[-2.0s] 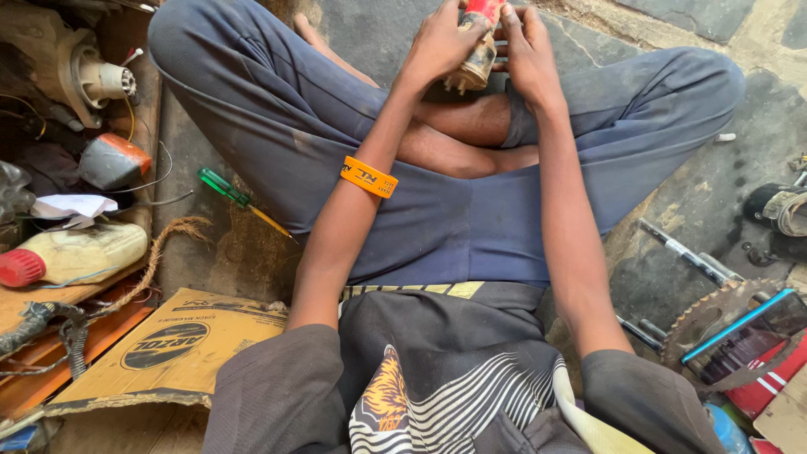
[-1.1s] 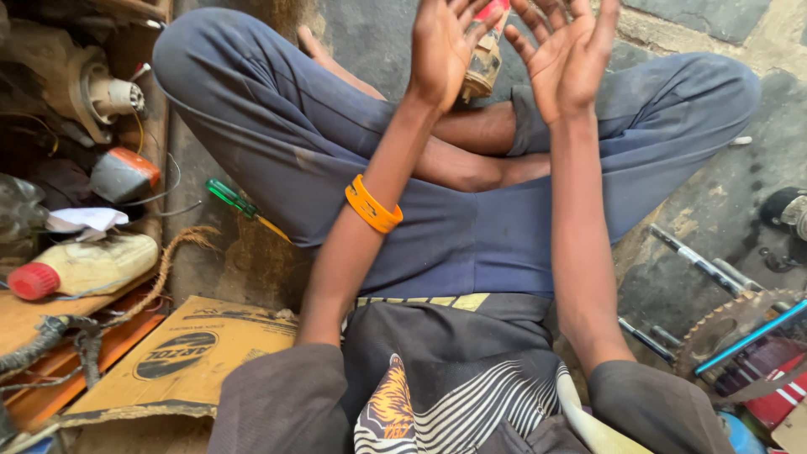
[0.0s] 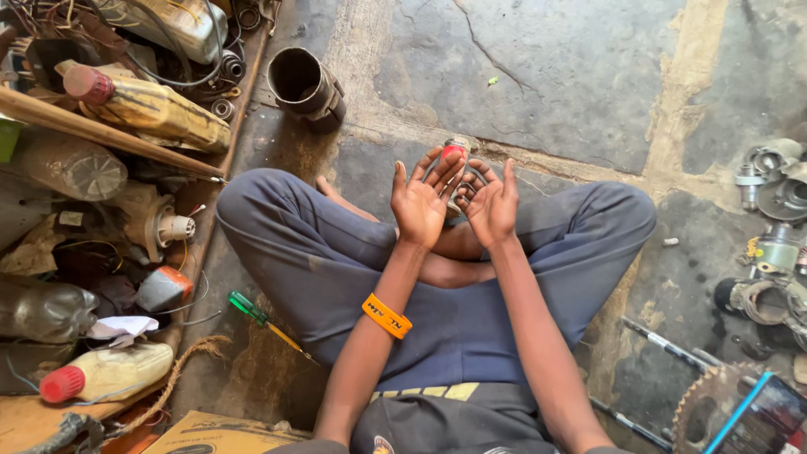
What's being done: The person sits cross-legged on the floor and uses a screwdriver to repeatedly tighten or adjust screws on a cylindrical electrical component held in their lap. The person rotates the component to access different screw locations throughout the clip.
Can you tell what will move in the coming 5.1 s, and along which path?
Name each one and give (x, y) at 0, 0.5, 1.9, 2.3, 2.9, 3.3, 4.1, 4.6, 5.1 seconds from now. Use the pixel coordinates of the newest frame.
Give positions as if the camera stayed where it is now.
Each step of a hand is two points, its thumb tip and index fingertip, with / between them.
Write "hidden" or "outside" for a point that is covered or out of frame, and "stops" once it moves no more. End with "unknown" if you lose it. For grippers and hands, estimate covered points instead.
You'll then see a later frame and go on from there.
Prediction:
red and beige cylindrical motor: (454, 160) (454, 160) (454, 160) (454, 160) (454, 160) (454, 160) (450, 191) (455, 206) (447, 219)
green screwdriver handle: (248, 308) (248, 308) (242, 328) (193, 278) (477, 176) (487, 180) (589, 211) (586, 278) (567, 306)
yellow-sleeved screwdriver shaft: (288, 340) (288, 340) (278, 358) (235, 364) (498, 226) (502, 229) (516, 219) (537, 234) (509, 253)
left hand: (397, 166)/(438, 151) (406, 173)/(439, 161) (250, 316)/(214, 302) (209, 262)/(177, 231) (490, 162)/(486, 142) (457, 183)/(453, 151) (454, 222)/(441, 187) (440, 228)/(434, 194) (447, 234)/(432, 207)
right hand: (512, 163)/(473, 167) (500, 169)/(465, 176) (481, 177)/(461, 184) (482, 181)/(467, 184) (505, 212)/(494, 211) (513, 203)/(497, 209) (560, 212)/(551, 205) (606, 272)/(575, 255) (561, 299)/(554, 278)

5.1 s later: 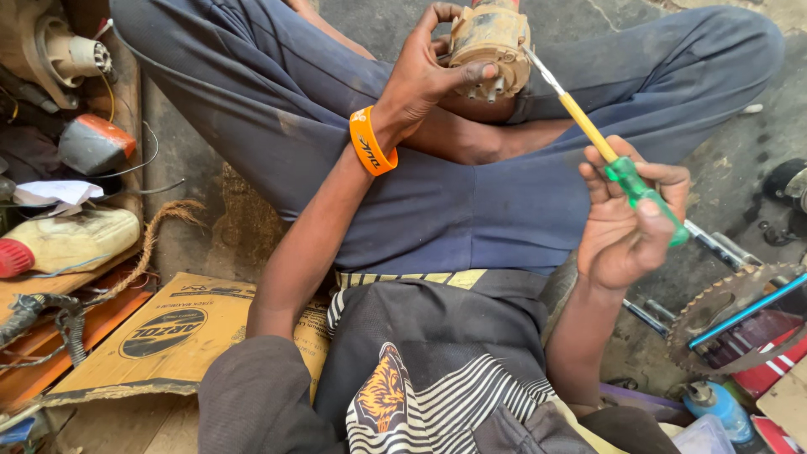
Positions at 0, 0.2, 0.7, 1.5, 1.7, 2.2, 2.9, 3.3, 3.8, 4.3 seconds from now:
red and beige cylindrical motor: (490, 44) (486, 44) (484, 54) (442, 63) stops
green screwdriver handle: (646, 202) (621, 201) (608, 207) (499, 210) (482, 236) (547, 206) (569, 208) (560, 215) (548, 228) (544, 227)
yellow-sleeved screwdriver shaft: (574, 110) (561, 108) (556, 122) (450, 125) (353, 106) (422, 184) (420, 194) (429, 196) (476, 215) (485, 205)
left hand: (491, 74)/(471, 22) (489, 76)/(466, 26) (490, 75)/(464, 34) (432, 104)/(471, 109) (292, 46)/(336, 68) (463, 199)/(468, 187) (458, 211)/(458, 203) (469, 211)/(462, 208) (482, 225)/(496, 193) (462, 206)/(458, 197)
right hand: (648, 198)/(644, 164) (613, 200)/(622, 166) (592, 208)/(604, 173) (500, 212)/(496, 190) (488, 235)/(476, 221) (535, 218)/(540, 193) (549, 219)/(553, 192) (547, 226)/(551, 197) (527, 231)/(526, 207) (530, 222)/(526, 210)

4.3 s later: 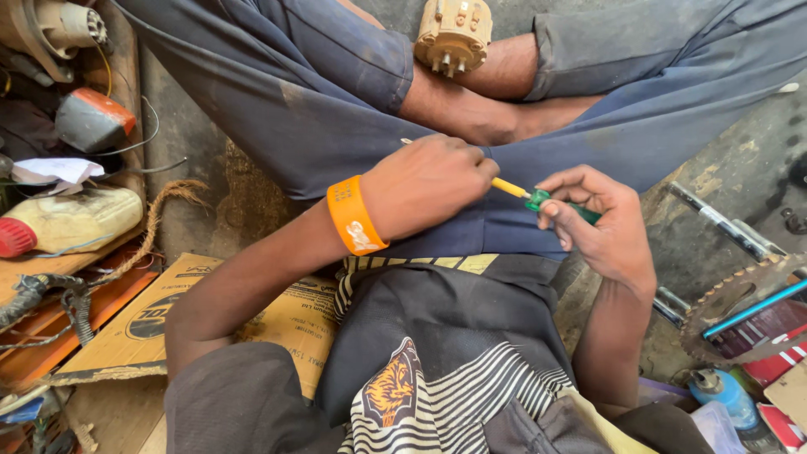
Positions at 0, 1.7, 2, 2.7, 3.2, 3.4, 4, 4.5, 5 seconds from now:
red and beige cylindrical motor: (454, 30) hidden (488, 16) (485, 6) outside outside outside outside outside
green screwdriver handle: (561, 209) (527, 185) (520, 185) (503, 187) (510, 153) (520, 139) (542, 145) (532, 132) (526, 156)
yellow-sleeved screwdriver shaft: (499, 184) (495, 92) (491, 94) (486, 89) (486, 65) (487, 51) (506, 58) (490, 46) (490, 61)
right hand: (546, 203)/(543, 190) (530, 164)/(516, 141) (535, 161)/(504, 141) (508, 163)/(489, 137) (497, 143)/(509, 104) (501, 135)/(527, 85) (533, 139)/(567, 91) (515, 132)/(524, 93) (503, 157)/(515, 109)

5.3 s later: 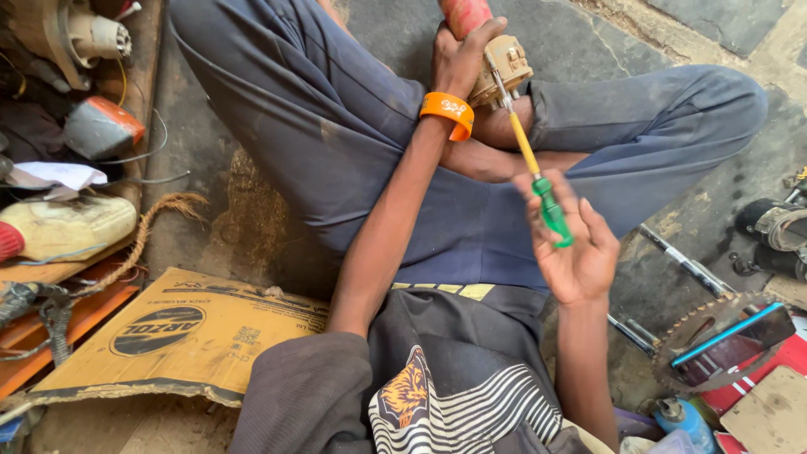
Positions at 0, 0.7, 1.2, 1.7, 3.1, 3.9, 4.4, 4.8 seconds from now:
green screwdriver handle: (552, 212) (539, 216) (552, 214) (546, 209) (538, 221) (542, 215) (543, 221) (552, 217)
left hand: (498, 21)/(470, 24) (501, 21)/(477, 28) (496, 19)/(480, 22) (492, 17)/(480, 29) (491, 21)/(490, 30) (500, 23)/(489, 35) stops
right hand: (570, 205)/(554, 171) (564, 203)/(528, 177) (571, 205)/(555, 174) (540, 211)/(557, 169) (562, 210)/(526, 188) (537, 214)/(528, 185) (558, 210)/(534, 190) (565, 210)/(552, 182)

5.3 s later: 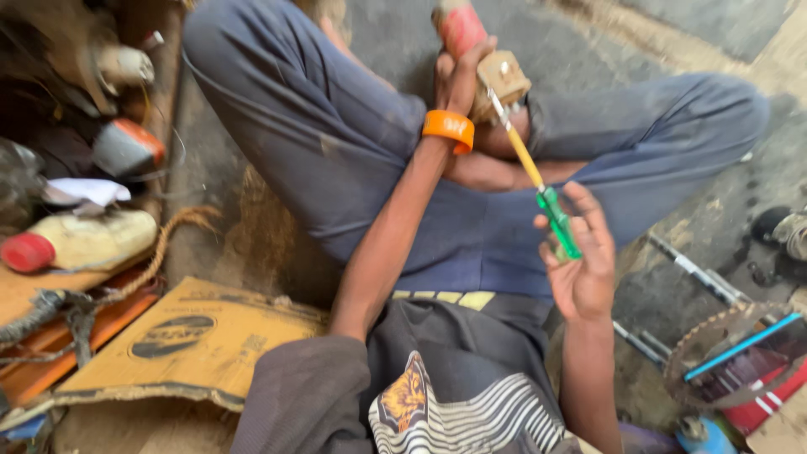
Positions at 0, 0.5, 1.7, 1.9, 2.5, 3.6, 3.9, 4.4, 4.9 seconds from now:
red and beige cylindrical motor: (483, 61) (488, 61) (508, 57) (512, 52) (518, 51) (516, 48) (515, 47) (519, 49) (524, 50)
green screwdriver handle: (559, 223) (557, 226) (574, 225) (577, 234) (588, 225) (588, 222) (576, 221) (567, 220) (577, 236)
yellow-sleeved screwdriver shaft: (517, 141) (523, 146) (545, 150) (547, 148) (556, 139) (555, 134) (551, 136) (549, 137) (553, 147)
left hand: (489, 43)/(485, 56) (497, 40)/(491, 54) (511, 56)/(507, 29) (509, 61)/(504, 25) (525, 71)/(512, 29) (526, 69)/(510, 27) (524, 68)/(509, 27) (524, 70)/(510, 29) (528, 74)/(519, 27)
right hand: (569, 222)/(557, 195) (553, 227)/(562, 188) (561, 228)/(579, 190) (593, 221)/(570, 195) (613, 216)/(585, 193) (608, 218)/(586, 192) (563, 220)/(573, 189) (570, 219)/(571, 190) (587, 220)/(560, 199)

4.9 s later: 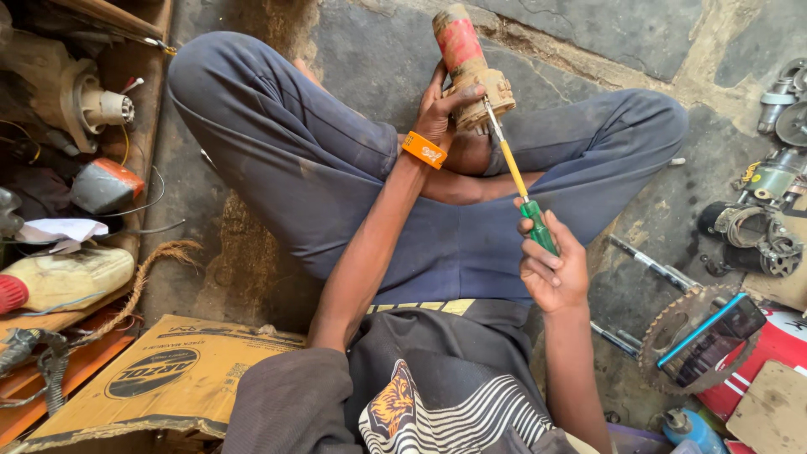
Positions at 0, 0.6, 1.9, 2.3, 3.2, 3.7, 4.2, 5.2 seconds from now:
red and beige cylindrical motor: (472, 69) (470, 72) (456, 76) (457, 78) (461, 90) stops
green screwdriver handle: (540, 231) (527, 228) (515, 222) (518, 216) stops
yellow-sleeved screwdriver shaft: (507, 151) (503, 159) (487, 146) stops
left hand: (477, 89)/(465, 50) (471, 85)/(464, 41) (463, 85)/(451, 56) (460, 83)/(443, 55) (460, 85)/(439, 60) (464, 87)/(448, 61) (465, 89)/(450, 62) (464, 93)/(452, 68)
right hand: (546, 216)/(520, 198) (551, 214)/(517, 193) (513, 219)/(511, 184) (537, 209)/(508, 187) (513, 216)/(527, 182) (510, 218)/(521, 184) (506, 221)/(516, 188) (543, 211)/(519, 193)

